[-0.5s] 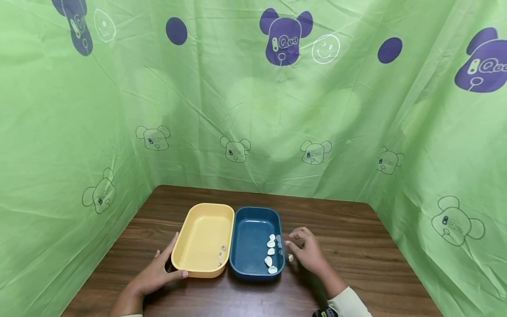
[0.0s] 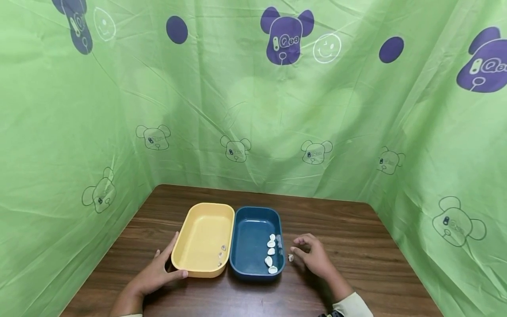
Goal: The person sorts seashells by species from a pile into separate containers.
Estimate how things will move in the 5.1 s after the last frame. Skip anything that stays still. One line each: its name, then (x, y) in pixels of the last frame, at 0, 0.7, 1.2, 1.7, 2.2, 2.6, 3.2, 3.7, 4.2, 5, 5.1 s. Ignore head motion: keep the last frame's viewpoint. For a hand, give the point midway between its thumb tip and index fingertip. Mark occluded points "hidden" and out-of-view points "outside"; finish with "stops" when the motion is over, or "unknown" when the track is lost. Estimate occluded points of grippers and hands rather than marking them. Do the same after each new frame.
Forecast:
small whitish seashell: (291, 256) (291, 256) (291, 257) (291, 259) (292, 258) (293, 255) (295, 247) (293, 235) (278, 231) (247, 230) (244, 230)
right hand: (292, 249) (289, 260) (288, 262) (290, 262) (291, 263) (292, 259) (294, 249) (291, 238) (275, 233) (244, 233) (241, 233)

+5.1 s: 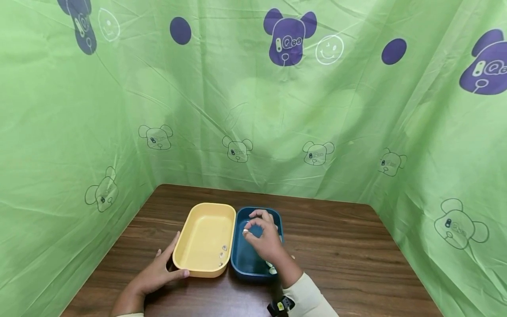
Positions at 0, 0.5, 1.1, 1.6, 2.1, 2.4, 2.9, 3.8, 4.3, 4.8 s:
small whitish seashell: (246, 231) (230, 235) (221, 248) (213, 259) stops
right hand: (242, 234) (228, 239) (218, 241) (223, 238) (233, 234) (241, 234) (256, 233) (283, 239) (288, 246) (289, 252)

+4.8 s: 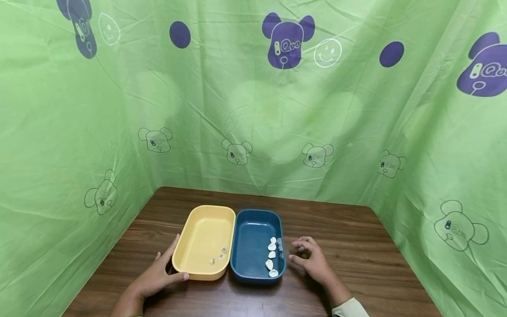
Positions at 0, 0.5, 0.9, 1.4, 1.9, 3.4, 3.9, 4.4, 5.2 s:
small tan seashell: (292, 260) (292, 260) (292, 260) (292, 260) (292, 260) (291, 259) (292, 256) (296, 249) (290, 235)
right hand: (289, 254) (288, 260) (290, 265) (291, 264) (292, 264) (292, 262) (293, 259) (295, 252) (291, 239)

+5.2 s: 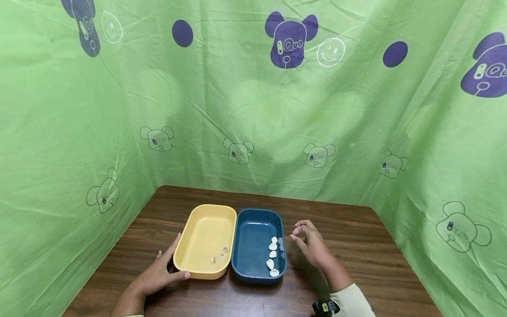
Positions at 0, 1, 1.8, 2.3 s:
small tan seashell: (292, 235) (262, 229) (230, 236) (222, 239)
right hand: (292, 239) (260, 233) (228, 240) (220, 243)

